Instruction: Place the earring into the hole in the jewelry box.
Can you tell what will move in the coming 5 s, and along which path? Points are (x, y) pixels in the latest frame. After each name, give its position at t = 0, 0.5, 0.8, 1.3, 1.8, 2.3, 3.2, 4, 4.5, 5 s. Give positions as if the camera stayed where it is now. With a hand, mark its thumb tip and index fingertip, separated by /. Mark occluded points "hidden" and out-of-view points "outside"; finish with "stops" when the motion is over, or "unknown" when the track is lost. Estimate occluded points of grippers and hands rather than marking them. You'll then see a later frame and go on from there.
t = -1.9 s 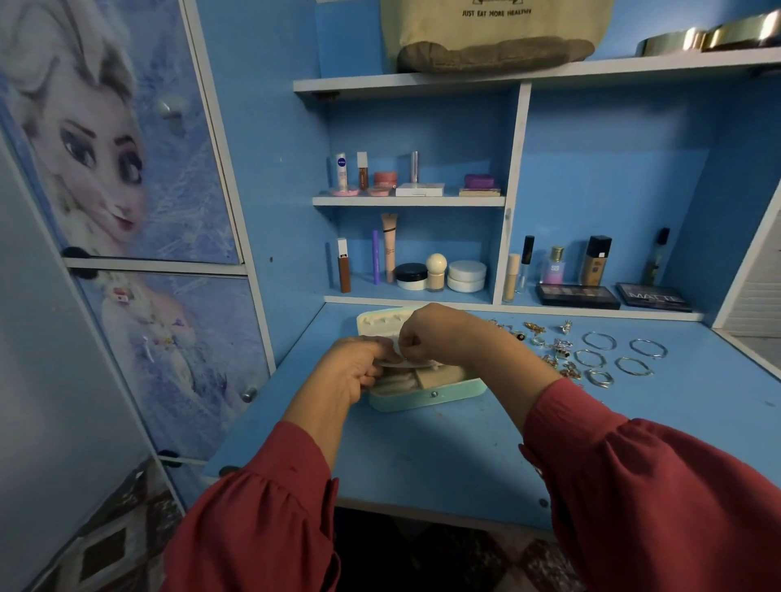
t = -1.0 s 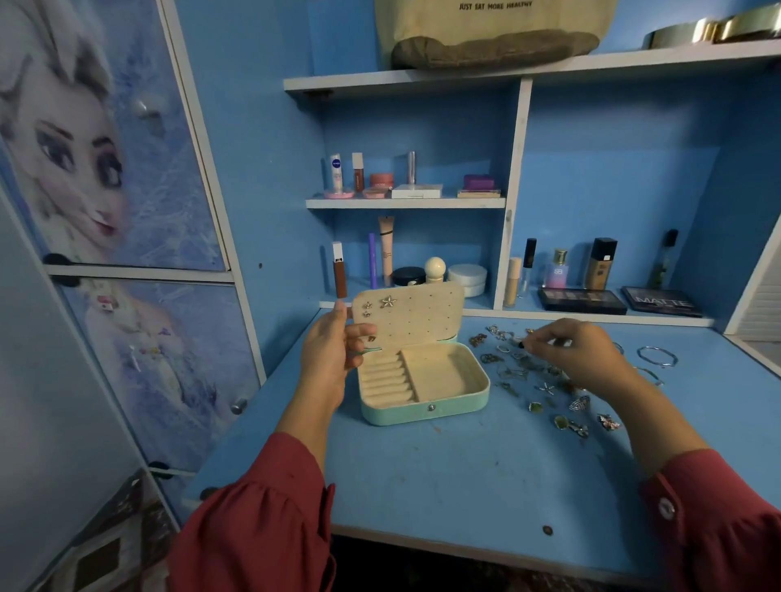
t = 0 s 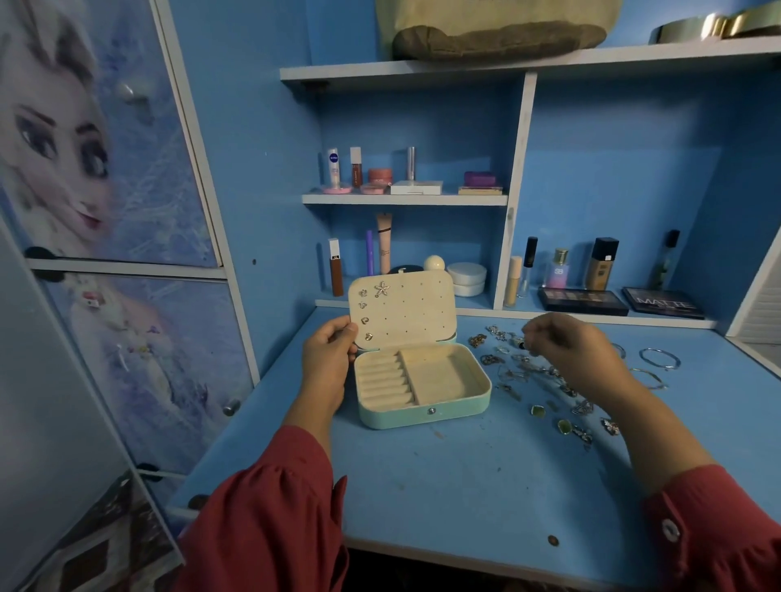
cream perforated flap of the mint jewelry box: (403, 308) (403, 309) (403, 309) (403, 309) (404, 309) (404, 310) (404, 311) (403, 313) (401, 325) (421, 350)
silver flower earring: hidden (406, 310) (389, 309) (383, 308) (385, 303) hidden hidden hidden hidden hidden
left hand: (350, 326)/(350, 316) (351, 327)/(352, 317) (352, 326)/(352, 315) (352, 325)/(349, 314) (353, 324)/(351, 312) (348, 308)/(365, 310) (350, 306)/(373, 311) (350, 310)/(372, 309) (360, 317)/(376, 327) (375, 360)/(378, 343)
right hand: (531, 334)/(524, 333) (417, 313)/(415, 310) (397, 311)/(395, 305) (392, 304)/(399, 295) (397, 300)/(395, 264) (402, 302)/(403, 281) (402, 303)/(401, 283) (401, 305)/(399, 288) (412, 309)/(437, 347) (504, 341)/(496, 335)

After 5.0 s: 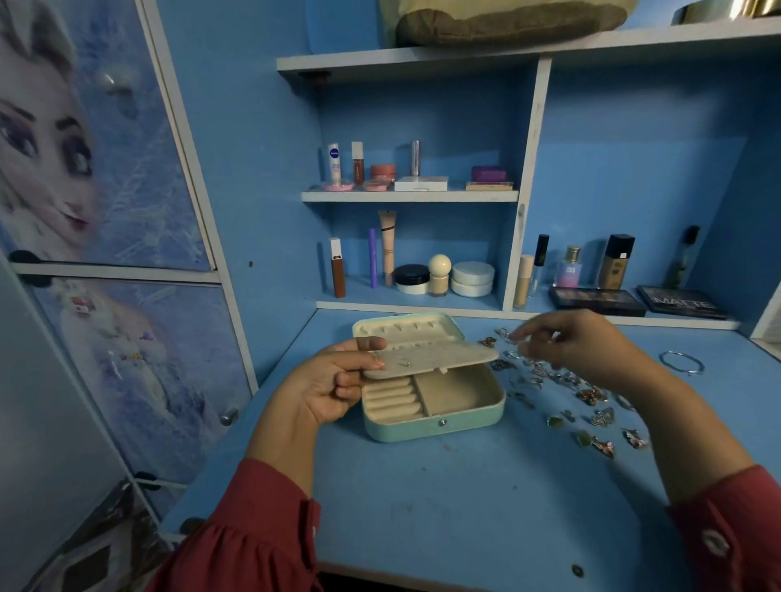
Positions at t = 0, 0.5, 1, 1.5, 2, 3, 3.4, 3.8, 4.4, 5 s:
cream perforated flap of the mint jewelry box: (430, 356) (423, 361) (427, 361) (428, 361) (427, 358) (405, 367) (406, 368) (413, 369) (418, 369) (421, 370)
right hand: (518, 347)/(510, 341) (517, 383)/(513, 386) (504, 384)/(501, 391) (506, 374)/(509, 381) (497, 327)/(489, 326) (405, 353)/(391, 350) (403, 352)/(398, 355) (414, 348)/(401, 352) (401, 357)/(400, 361) (402, 357)/(399, 361)

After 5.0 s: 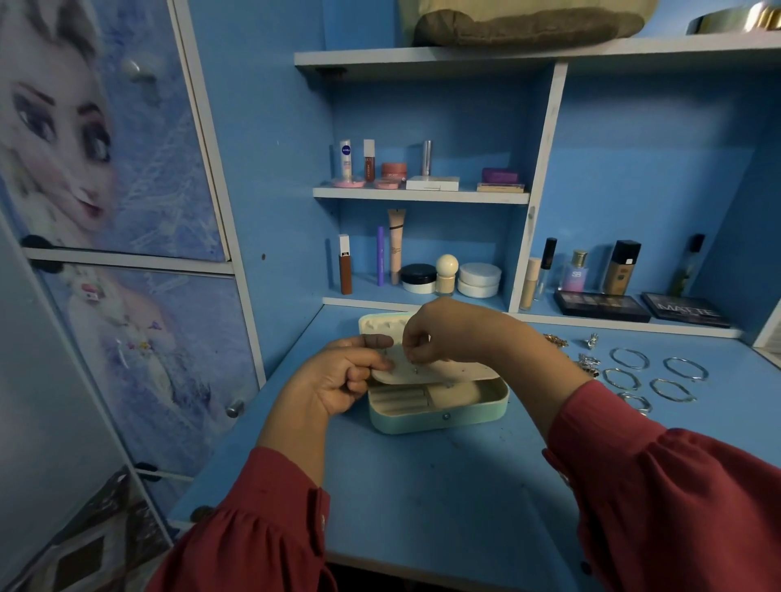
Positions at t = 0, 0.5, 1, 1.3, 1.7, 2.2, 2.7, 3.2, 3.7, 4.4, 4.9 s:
cream perforated flap of the mint jewelry box: (430, 367) (423, 353) (434, 351) (433, 353) (430, 325) (420, 312) (417, 308) stops
left hand: (385, 370)/(389, 347) (387, 359)/(390, 344) (383, 354)/(391, 347) (380, 356)/(388, 347) (368, 323)/(388, 323) (370, 316)/(380, 313) (365, 319)/(373, 318) (365, 320)/(373, 319) (366, 319)/(375, 318) (366, 322)/(372, 319) (365, 324)/(367, 320)
right hand: (412, 353)/(408, 357) (434, 341)/(423, 345) (499, 326)/(489, 323) (504, 327)/(492, 326) (515, 376)/(511, 374) (508, 393)/(501, 392) (522, 382)/(522, 389) (509, 395)/(495, 379) (508, 386)/(498, 386) (544, 362)/(539, 365) (545, 399)/(548, 390)

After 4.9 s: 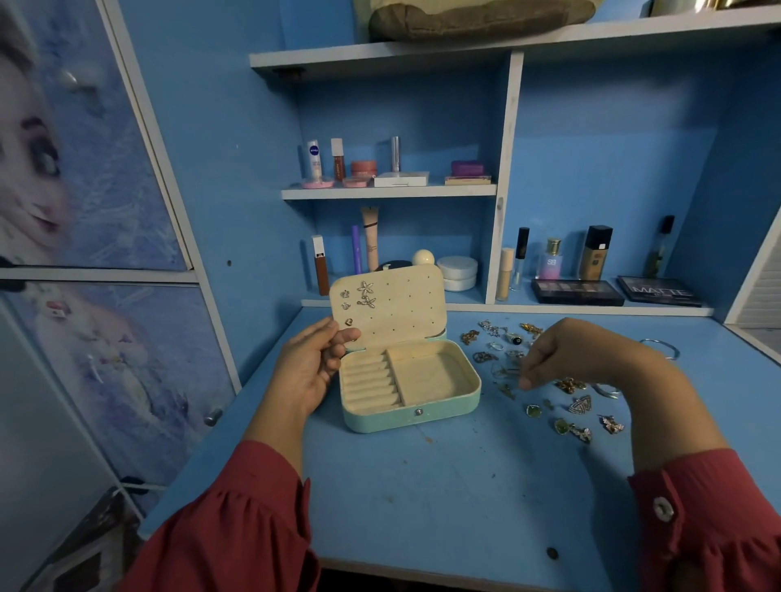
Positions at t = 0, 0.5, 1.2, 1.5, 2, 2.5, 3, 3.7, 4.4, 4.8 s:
small stud earring: (506, 391) (506, 391) (507, 392) (482, 353) (379, 333) (371, 325) (372, 321) (372, 321) hidden hidden
green stone earring: (532, 410) (534, 398) (532, 389) stops
left hand: (338, 325)/(342, 321) (339, 325)/(343, 322) (338, 326)/(340, 323) (340, 324)/(340, 321) (341, 319)/(344, 314) (340, 318)/(345, 313) (342, 318)/(342, 313) (341, 318)/(346, 314) (346, 329)/(341, 337) (346, 328)/(354, 329)
right hand: (516, 389)/(518, 380) (532, 396)/(526, 392) (509, 398)/(511, 391) (487, 353)/(488, 351) (383, 337)/(379, 328) (378, 323)/(387, 305) (380, 318)/(379, 317) (380, 316)/(399, 257) (380, 314)/(398, 275) (384, 314)/(394, 273)

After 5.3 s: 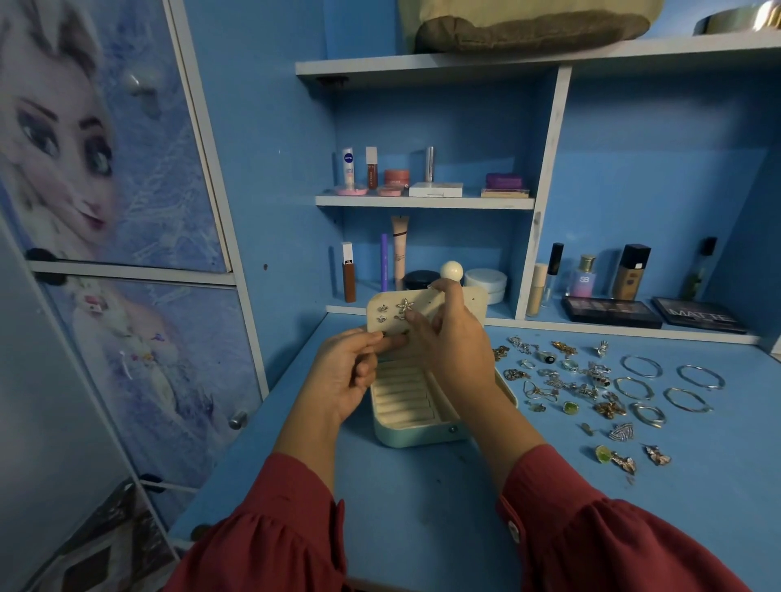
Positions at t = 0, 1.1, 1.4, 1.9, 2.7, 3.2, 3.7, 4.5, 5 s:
right hand: (410, 307)/(431, 286) (399, 311)/(430, 282) (405, 313)/(430, 282) (402, 317)/(431, 281) (403, 318)/(430, 284) (407, 299)/(429, 291) (415, 301)/(418, 264) (402, 292)/(400, 285) (403, 300)/(402, 293)

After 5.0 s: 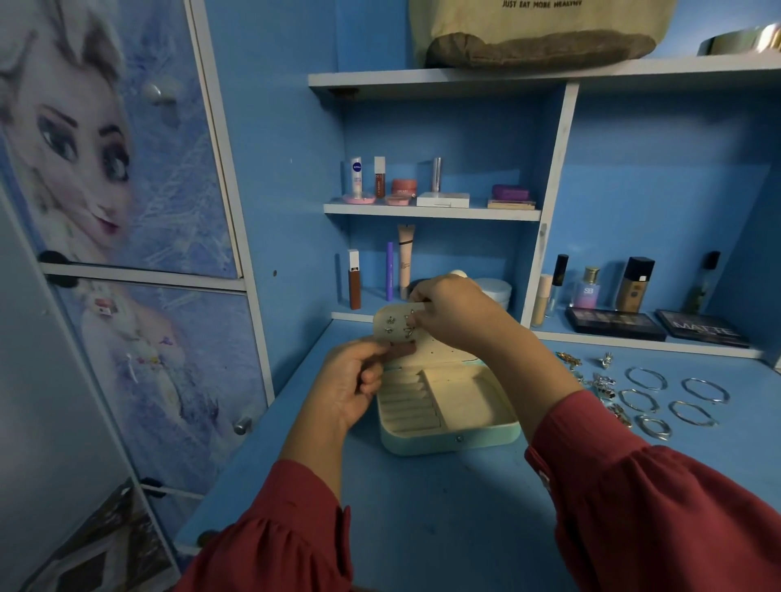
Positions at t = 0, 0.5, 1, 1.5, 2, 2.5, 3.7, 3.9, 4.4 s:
cream perforated flap of the mint jewelry box: (433, 333) (433, 334) (433, 335) (434, 335) (432, 334) (434, 339) (447, 371) (446, 370) (438, 363)
left hand: (389, 347)/(401, 342) (388, 348)/(399, 344) (388, 348)/(398, 345) (389, 349)/(401, 344) (389, 349)/(398, 345) (374, 349)/(391, 350) (394, 373)/(401, 358) (396, 370)/(402, 356) (390, 359)/(406, 358)
right hand: (411, 308)/(409, 301) (412, 319)/(410, 309) (410, 324)/(409, 304) (410, 323)/(410, 299) (410, 324)/(410, 298) (419, 331)/(414, 304) (549, 403)/(542, 401) (545, 415)/(541, 410) (498, 352)/(486, 322)

